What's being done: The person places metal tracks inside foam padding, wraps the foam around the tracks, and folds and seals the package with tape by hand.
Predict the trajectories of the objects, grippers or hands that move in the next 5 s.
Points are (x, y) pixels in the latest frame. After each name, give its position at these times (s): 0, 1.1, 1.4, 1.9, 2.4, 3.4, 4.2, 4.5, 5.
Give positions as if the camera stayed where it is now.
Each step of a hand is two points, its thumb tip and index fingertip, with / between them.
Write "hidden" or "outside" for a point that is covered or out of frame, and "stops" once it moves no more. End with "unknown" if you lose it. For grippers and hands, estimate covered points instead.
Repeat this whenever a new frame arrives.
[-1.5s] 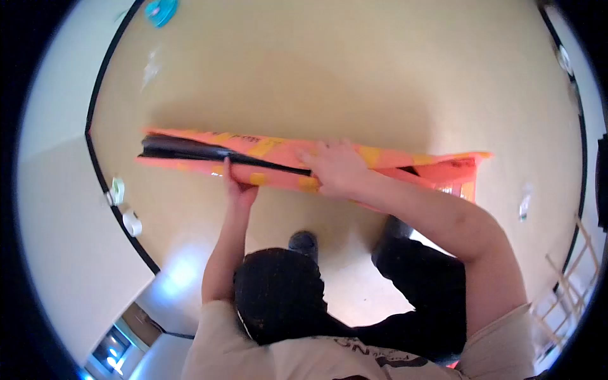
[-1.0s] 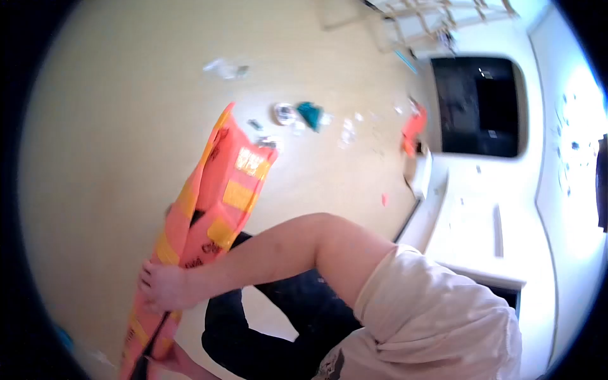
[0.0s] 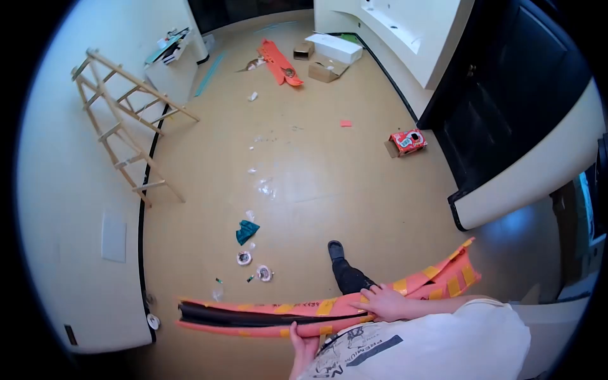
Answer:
bundle of black metal tracks in taped orange foam: (337, 313) (300, 87) (278, 60) (258, 41) (241, 32) (237, 11) (240, 9) (241, 6) (241, 3)
left hand: (293, 322)/(303, 314) (280, 88)/(286, 95) (261, 61)/(266, 67) (242, 47)/(247, 51) (231, 36)/(235, 40) (232, 11)/(233, 13) (236, 9)/(240, 12) (238, 5)/(243, 8) outside/(245, 1)
right hand: (374, 316)/(350, 303) (323, 89)/(317, 79) (298, 59)/(293, 52) (272, 37)/(266, 33) (249, 27)/(248, 24) (240, 12)/(241, 8) (235, 9)/(241, 5) stops

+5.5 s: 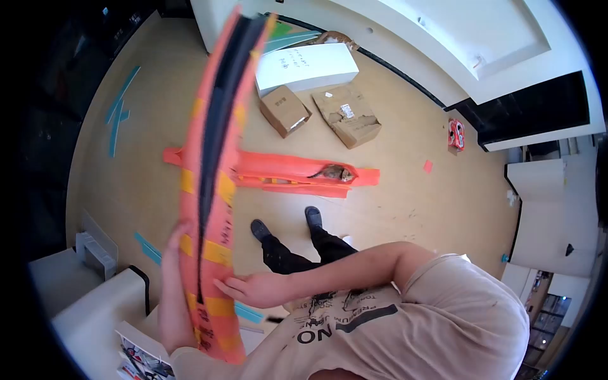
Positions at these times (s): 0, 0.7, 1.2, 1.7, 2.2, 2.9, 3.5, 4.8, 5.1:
bundle of black metal tracks in taped orange foam: (207, 223) (342, 253) (355, 252) (356, 253) (337, 241) (298, 210) (266, 166) (277, 164) (275, 164)
left hand: (188, 225)/(188, 217) (340, 253)/(342, 252) (347, 256)/(343, 254) (349, 244)/(334, 227) (265, 216)/(286, 211) (273, 197)/(279, 199) (248, 163)/(252, 163) (238, 160)/(241, 166) (240, 158)/(243, 164)
right hand: (247, 297)/(218, 279) (364, 267)/(347, 222) (373, 269)/(355, 236) (366, 270)/(356, 237) (349, 262)/(349, 228) (317, 228)/(324, 204) (284, 173)/(283, 157) (272, 164)/(268, 151) (267, 160)/(265, 153)

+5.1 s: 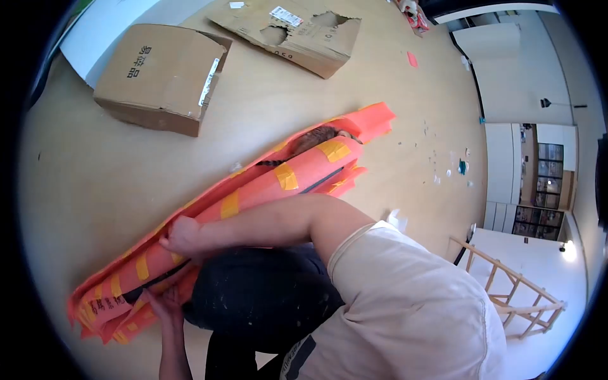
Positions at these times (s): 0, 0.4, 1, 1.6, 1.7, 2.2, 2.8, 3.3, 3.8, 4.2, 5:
bundle of black metal tracks in taped orange foam: (201, 231) (200, 232) (223, 220) (235, 211) (232, 213) (227, 221) (210, 233) (170, 259) (168, 279) (175, 278) (162, 299)
gray-brown tabby kitten: (315, 139) (315, 139) (315, 139) (312, 139) (311, 138) (313, 145) (355, 110) (277, 72) (232, 126) stops
left hand: (143, 286)/(156, 277) (145, 284)/(157, 276) (200, 264)/(181, 227) (226, 241)/(207, 208) (219, 242)/(212, 210) (220, 244)/(215, 213) (219, 239)/(212, 210) (215, 244)/(202, 221) (177, 314)/(175, 304) (180, 298)/(180, 297) (130, 337)/(140, 338)
right hand: (183, 250)/(167, 238) (182, 250)/(165, 237) (201, 238)/(196, 221) (317, 147)/(319, 125) (318, 150)/(319, 126) (330, 151)/(328, 141) (380, 105)/(384, 100) (308, 67)/(300, 48) (193, 234)/(166, 215) (209, 211)/(208, 208) (132, 300)/(111, 290)

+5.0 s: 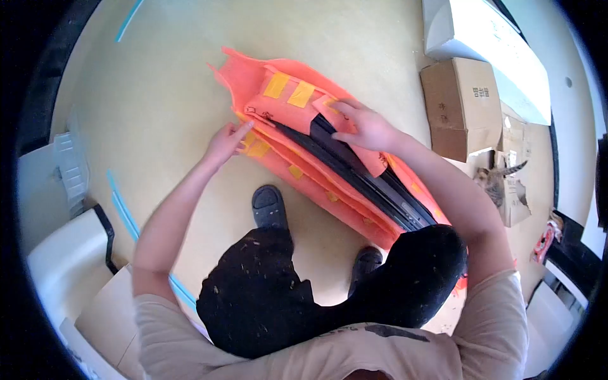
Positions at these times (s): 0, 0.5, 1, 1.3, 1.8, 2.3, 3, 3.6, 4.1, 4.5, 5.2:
bundle of black metal tracks in taped orange foam: (361, 171) (344, 164) (352, 165) (349, 164) (353, 172) (346, 165) (344, 166) (346, 168) (355, 163) (366, 176) (358, 177)
long orange foam sheet: (337, 190) (337, 190) (337, 190) (337, 190) (337, 190) (337, 190) (337, 190) (328, 199) (333, 199) (338, 194) (334, 205)
left hand: (251, 125)/(242, 136) (267, 127)/(270, 138) (287, 120)/(285, 123) (308, 149)/(313, 130) (312, 144)/(313, 137) (313, 142)/(330, 124) (314, 143)/(319, 129) (298, 204)/(299, 194) (289, 210)/(294, 201) (318, 151)/(321, 135) (292, 219)/(300, 205)
right hand: (337, 136)/(332, 107) (310, 145)/(307, 116) (313, 144)/(312, 131) (321, 138)/(319, 130) (343, 144)/(348, 141) (344, 124)/(349, 109) (330, 158)/(337, 129) (328, 159)/(338, 130) (330, 159)/(339, 129) (342, 158)/(342, 133) (330, 185)/(345, 133)

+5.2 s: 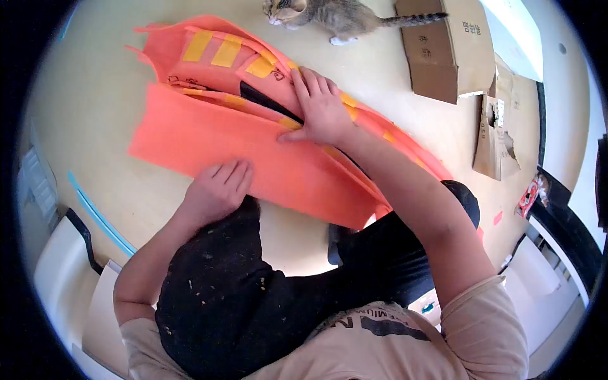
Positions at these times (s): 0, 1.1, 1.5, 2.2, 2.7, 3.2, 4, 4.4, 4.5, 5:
bundle of black metal tracks in taped orange foam: (318, 123) (320, 113) (331, 120) (314, 111) (292, 119) (265, 112) (246, 117) stops
long orange foam sheet: (290, 161) (295, 131) (312, 118) (298, 114) (251, 142) (240, 141) (224, 143) (216, 142) stops
left hand: (238, 185)/(246, 167) (247, 85)/(249, 83) (270, 64)/(267, 56) (290, 70)/(277, 65) (206, 136)/(190, 143) (150, 72)/(163, 67) (171, 62)/(169, 60) (150, 70)/(164, 62) (151, 70)/(158, 63) (118, 89)/(142, 73)
right hand: (284, 137)/(297, 70) (289, 105)/(298, 73) (307, 90)/(306, 80) (302, 83)/(314, 79) (266, 87)/(287, 66) (226, 74)/(208, 38) (174, 55)/(177, 43) (165, 85)/(178, 63) (170, 80)/(179, 61) (193, 28)/(191, 31)

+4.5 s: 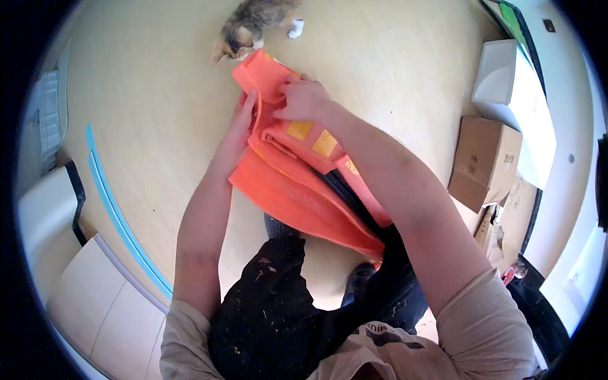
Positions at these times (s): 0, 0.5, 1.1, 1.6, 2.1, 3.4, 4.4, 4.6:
bundle of black metal tracks in taped orange foam: (342, 185) (342, 185) (342, 185) (342, 185) (342, 185) (342, 185) (371, 195) (380, 198)
long orange foam sheet: (309, 199) (311, 200) (309, 199) (308, 198) (305, 200) (303, 199) (339, 192) (348, 193)
left hand: (258, 90)/(260, 83) (216, 90)/(244, 85) (296, 141)/(305, 110) (214, 90)/(217, 94) (269, 118)/(260, 103) (263, 137)/(269, 111) (311, 126)/(312, 113) (320, 123)/(322, 109)
right hand: (276, 113)/(285, 95) (318, 74)/(313, 74) (304, 112)/(306, 91) (299, 95)/(300, 84) (281, 101)/(286, 97) (311, 138)/(291, 123) (306, 124)/(301, 111) (319, 114)/(313, 104)

